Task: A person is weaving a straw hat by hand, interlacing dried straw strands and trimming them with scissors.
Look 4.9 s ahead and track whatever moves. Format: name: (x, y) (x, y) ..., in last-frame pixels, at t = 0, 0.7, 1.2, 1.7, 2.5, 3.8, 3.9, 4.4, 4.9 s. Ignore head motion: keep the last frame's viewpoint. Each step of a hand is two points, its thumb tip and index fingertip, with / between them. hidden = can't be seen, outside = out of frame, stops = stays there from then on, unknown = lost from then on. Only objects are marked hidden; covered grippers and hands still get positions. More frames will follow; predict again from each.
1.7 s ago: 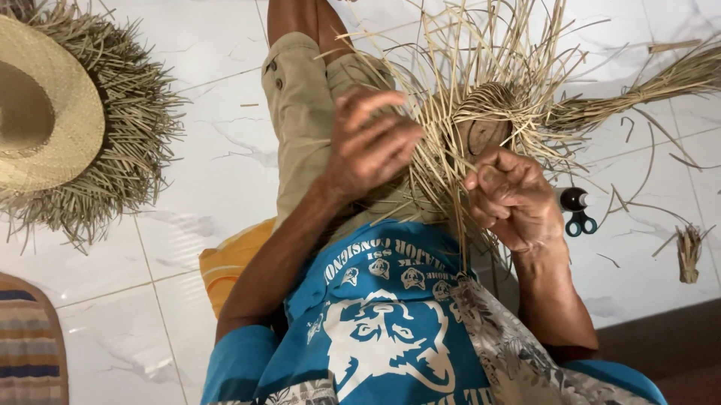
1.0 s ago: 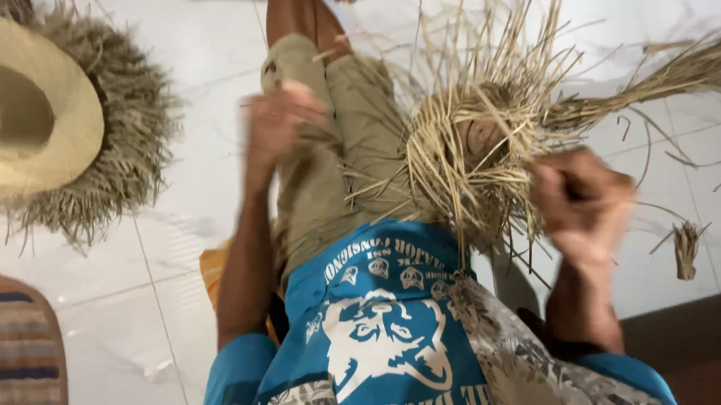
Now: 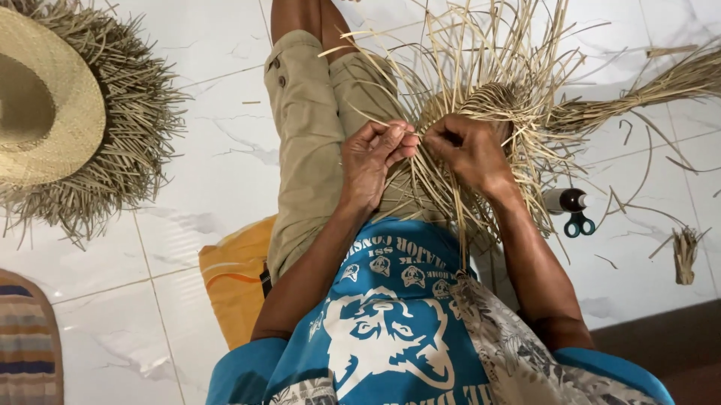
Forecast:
left hand: (398, 128)/(399, 124) (406, 148)/(398, 127) (411, 126)/(417, 129) (407, 131)/(412, 124) (414, 134)/(410, 127) (418, 123)/(413, 134) (417, 124)/(413, 136) (414, 122)/(410, 137) (461, 163)/(464, 151)
right hand: (430, 145)/(429, 144) (437, 142)/(438, 141) (436, 142)/(435, 143) (428, 149)/(419, 132) (409, 118)/(413, 121) (421, 148)/(429, 147) (424, 158)/(431, 159) (499, 207)/(477, 208) (461, 167)/(464, 161)

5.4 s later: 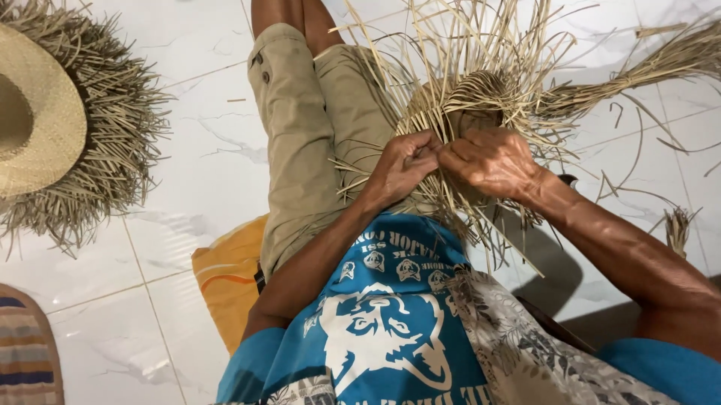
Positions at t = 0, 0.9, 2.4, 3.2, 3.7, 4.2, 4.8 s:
left hand: (442, 158)/(445, 156) (440, 105)/(422, 119) (436, 117)/(410, 130) (417, 114)/(413, 116) (422, 113)/(414, 112) (398, 140)/(395, 131) (401, 134)/(399, 132)
right hand: (452, 151)/(454, 152) (409, 179)/(431, 138) unknown

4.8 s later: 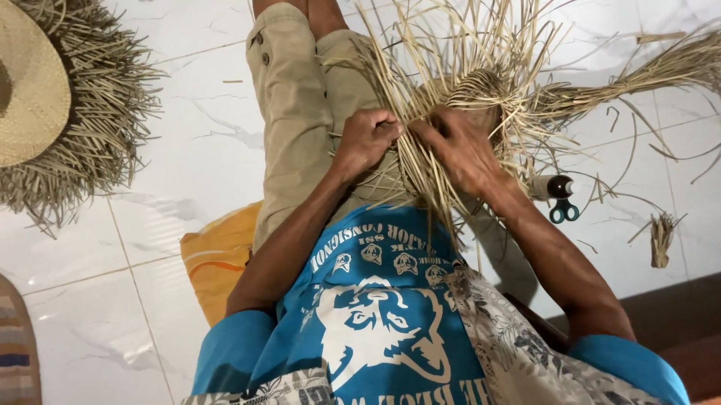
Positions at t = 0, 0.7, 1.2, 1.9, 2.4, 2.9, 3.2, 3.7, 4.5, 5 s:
left hand: (402, 131)/(400, 129) (399, 131)/(402, 127) (400, 124)/(402, 126) (404, 125)/(403, 129) (405, 126)/(401, 130) (406, 120)/(406, 121) (408, 125)/(407, 125) (408, 121)/(412, 116) (409, 124)/(418, 118) (413, 123)/(409, 122)
right hand: (425, 152)/(420, 128) (400, 122)/(407, 120) (389, 111)/(398, 101) (411, 116)/(413, 124) (405, 106)/(403, 106) (415, 121)/(420, 114) (416, 104)/(420, 109) (428, 115)/(425, 121) (424, 113)/(425, 121) (417, 113)/(423, 111)

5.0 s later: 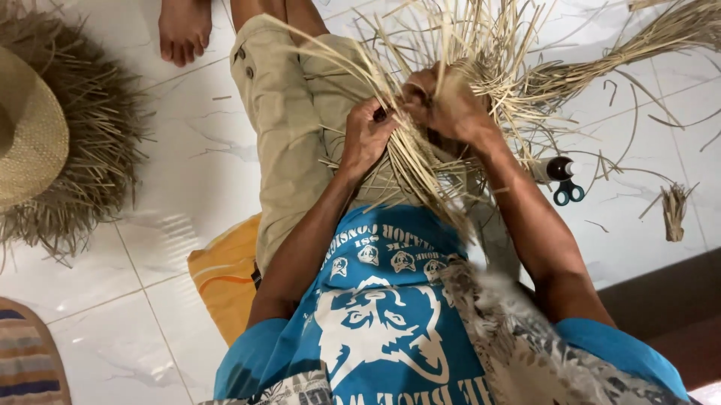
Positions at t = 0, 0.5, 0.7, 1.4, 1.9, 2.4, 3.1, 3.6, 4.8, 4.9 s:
left hand: (401, 116)/(397, 115) (408, 109)/(403, 116) (408, 108)/(392, 124) (411, 117)/(412, 107) (406, 112)/(407, 109) (415, 112)/(409, 117) (412, 114)/(416, 101) (419, 116)/(418, 116) (402, 130)/(404, 93) (409, 109)/(413, 99)
right hand: (405, 106)/(411, 103) (420, 115)/(420, 107) (419, 117)/(425, 108) (404, 90)/(404, 89) (413, 99)/(417, 98) (420, 83)/(421, 82) (422, 92)/(427, 87) (423, 70)/(427, 78) (429, 100)/(436, 89) (425, 110)/(425, 104)

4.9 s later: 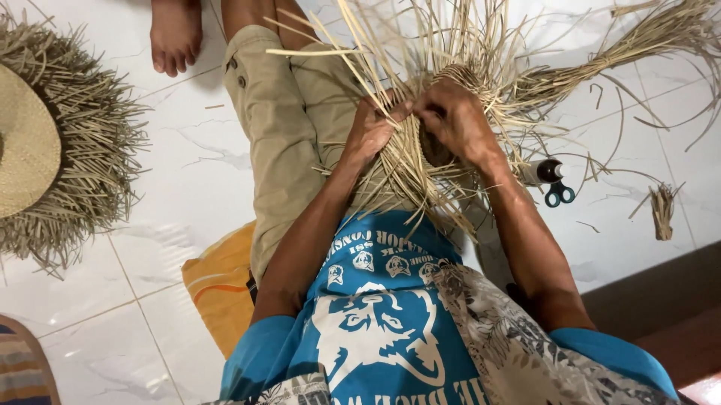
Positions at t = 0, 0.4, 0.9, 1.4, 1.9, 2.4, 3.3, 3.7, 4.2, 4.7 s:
left hand: (401, 111)/(405, 101) (398, 122)/(398, 103) (418, 119)/(411, 121) (382, 138)/(390, 102) (414, 117)/(413, 113) (415, 100)/(388, 96) (416, 106)/(399, 114) (407, 110)/(388, 117) (416, 103)/(402, 117) (418, 108)/(398, 88)
right hand: (417, 112)/(417, 106) (420, 114)/(418, 107) (425, 97)/(419, 100) (420, 100)/(431, 96) (434, 125)/(425, 128) (440, 135)/(446, 124) outside (427, 99)/(424, 90) (427, 99)/(425, 93) (365, 137)/(362, 138)

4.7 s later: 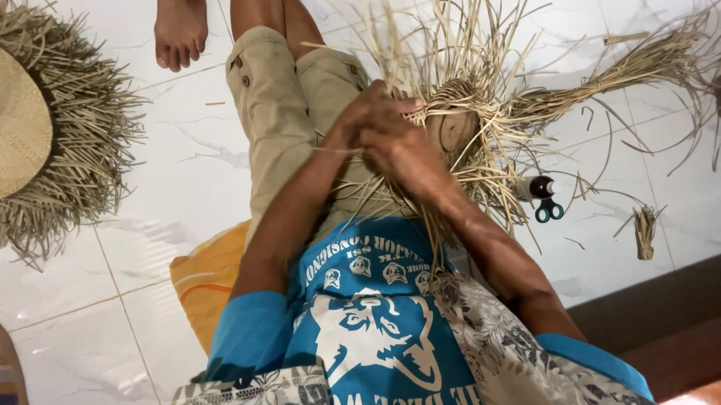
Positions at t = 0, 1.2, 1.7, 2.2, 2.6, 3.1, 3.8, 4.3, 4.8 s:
partly woven straw hat on wooden form: (443, 128) (432, 131) (427, 128) stops
left hand: (420, 119)/(402, 99) (381, 134)/(381, 130) (382, 129)/(378, 134) (380, 131)/(382, 133) (382, 126)/(380, 130) (383, 123)/(385, 121) (388, 115)/(388, 115) (391, 119)/(389, 120) (393, 120)/(393, 117)
right hand: (368, 143)/(365, 143) (445, 142)/(425, 104) (414, 122)/(410, 111) (390, 121)/(394, 107) (385, 107)/(396, 103) (389, 129)/(393, 129) (396, 131)/(397, 131) (401, 120)/(406, 118) (400, 106)/(412, 101)

